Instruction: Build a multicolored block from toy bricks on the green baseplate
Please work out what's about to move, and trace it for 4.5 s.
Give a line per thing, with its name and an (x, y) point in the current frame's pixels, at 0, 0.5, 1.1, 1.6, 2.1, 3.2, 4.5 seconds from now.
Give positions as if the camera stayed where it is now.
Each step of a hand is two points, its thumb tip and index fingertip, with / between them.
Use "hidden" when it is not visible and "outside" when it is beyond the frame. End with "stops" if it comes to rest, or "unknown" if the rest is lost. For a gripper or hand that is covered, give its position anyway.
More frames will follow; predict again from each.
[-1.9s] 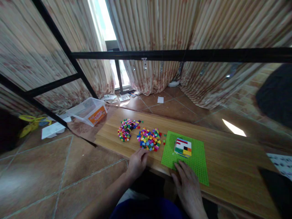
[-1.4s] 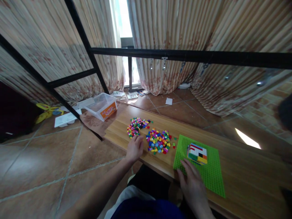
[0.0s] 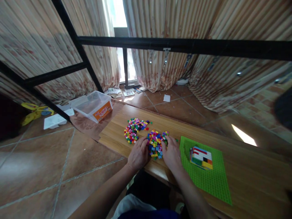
light blue brick: hidden hidden hidden hidden hidden (191, 166) (201, 157)
left hand: (147, 147)/(150, 141) (146, 148)/(150, 141) (147, 148)/(150, 142) (147, 148)/(150, 142) (147, 148)/(150, 142) (147, 146)/(150, 141) (199, 157)/(195, 150)
right hand: (164, 142)/(164, 136) (167, 135)/(164, 132) (156, 132)/(155, 132) (158, 134)/(157, 134) (160, 144)/(158, 144) (194, 170)/(192, 165) (211, 159)/(208, 153)

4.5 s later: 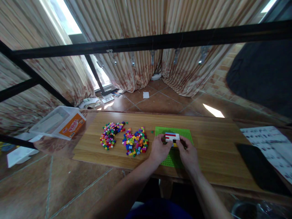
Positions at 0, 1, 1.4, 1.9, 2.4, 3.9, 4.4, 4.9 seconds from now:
light blue brick: (174, 141) (169, 145) stops
red brick: hidden hidden hidden hidden hidden (123, 133) (137, 137) (154, 142)
left hand: (171, 142)/(168, 137) (162, 150)/(162, 146) (139, 162)/(141, 159) (130, 155)/(132, 151) (130, 148)/(132, 147) (122, 134)/(124, 132) (123, 132)/(124, 132) (154, 144)/(156, 143)
right hand: (178, 140)/(177, 136) (185, 146)/(184, 142) (170, 147)/(171, 132) (170, 146)/(170, 134) unknown

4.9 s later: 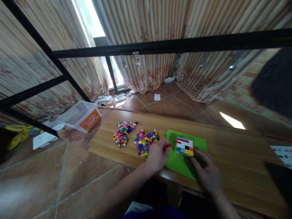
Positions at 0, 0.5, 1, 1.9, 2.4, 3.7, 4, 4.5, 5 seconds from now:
red brick: (168, 145) (179, 148) stops
left hand: (168, 148)/(170, 147) (177, 151)/(179, 150) (178, 151)/(179, 152) (179, 147)/(178, 147) (167, 146)/(168, 150) (157, 153)/(159, 153) (168, 149)/(170, 149) (172, 151)/(176, 151) (172, 152)/(175, 152)

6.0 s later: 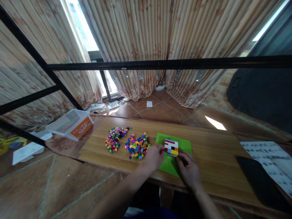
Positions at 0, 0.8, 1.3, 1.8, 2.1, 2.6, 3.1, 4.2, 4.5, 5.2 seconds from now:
left hand: (162, 152)/(165, 153) (165, 148)/(167, 150) (162, 148)/(165, 151) (164, 147)/(166, 150) (168, 147)/(165, 149) (167, 147)/(166, 148) (156, 154)/(155, 157) (147, 165)/(150, 166) (127, 160)/(130, 160) (95, 139)/(95, 135)
right hand: (178, 158)/(177, 155) (178, 158)/(177, 155) (178, 158)/(177, 155) (178, 157)/(177, 155) (178, 158)/(177, 155) (178, 158)/(177, 155) (180, 159)/(178, 156) (161, 139)/(162, 141) (162, 140)/(162, 142) (145, 136)/(149, 131)

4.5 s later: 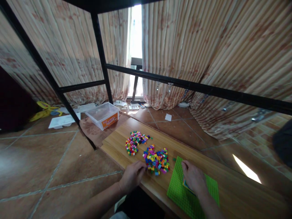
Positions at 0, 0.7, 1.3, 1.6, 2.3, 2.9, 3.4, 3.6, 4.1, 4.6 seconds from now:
dark purple brick: hidden hidden hidden hidden (149, 136) (166, 156) (178, 194) (182, 203) (180, 198) (166, 188)
small dark brick: hidden hidden hidden hidden hidden hidden (181, 196) (185, 206) (202, 209) (191, 209)
left hand: (144, 169)/(147, 171) (118, 134)/(118, 130) (120, 133)/(118, 130) (120, 133)/(117, 129) (120, 133)/(117, 130) (119, 132)/(117, 129) (177, 198)/(176, 191) (184, 209)/(182, 206) (186, 203)/(181, 201) (170, 190)/(165, 190)
right hand: (184, 163)/(181, 165) (166, 151)/(170, 147) (160, 156)/(162, 152) (153, 150)/(154, 148) (150, 138)/(147, 137) (168, 159)/(165, 158) (182, 202)/(178, 194) (186, 212)/(181, 203) (202, 210)/(195, 207) (195, 216)/(190, 208)

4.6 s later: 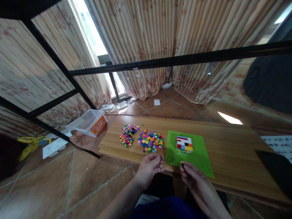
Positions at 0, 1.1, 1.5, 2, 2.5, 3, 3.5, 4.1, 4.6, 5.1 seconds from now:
dark purple brick: (161, 158) (161, 151) hidden hidden hidden hidden hidden hidden hidden hidden
small dark brick: (182, 164) (173, 167) hidden hidden hidden hidden hidden hidden hidden hidden
small red brick: hidden hidden hidden hidden hidden hidden (149, 132) (161, 157) hidden hidden
left hand: (163, 158)/(161, 160) (161, 153)/(162, 152) (149, 153)/(150, 151) (141, 141)/(143, 135) (142, 136)/(144, 132) (143, 135)/(146, 132) (150, 133)/(151, 134) (164, 158)/(162, 160) (159, 155)/(157, 157) (147, 140)/(150, 140)
right hand: (185, 167)/(182, 164) (173, 167)/(174, 166) (165, 155)/(165, 155) (161, 150)/(162, 149) (162, 151)/(162, 150) (164, 152)/(164, 152) (165, 150)/(165, 149) (163, 158)/(162, 159) (168, 154)/(168, 157) (160, 142)/(161, 144)

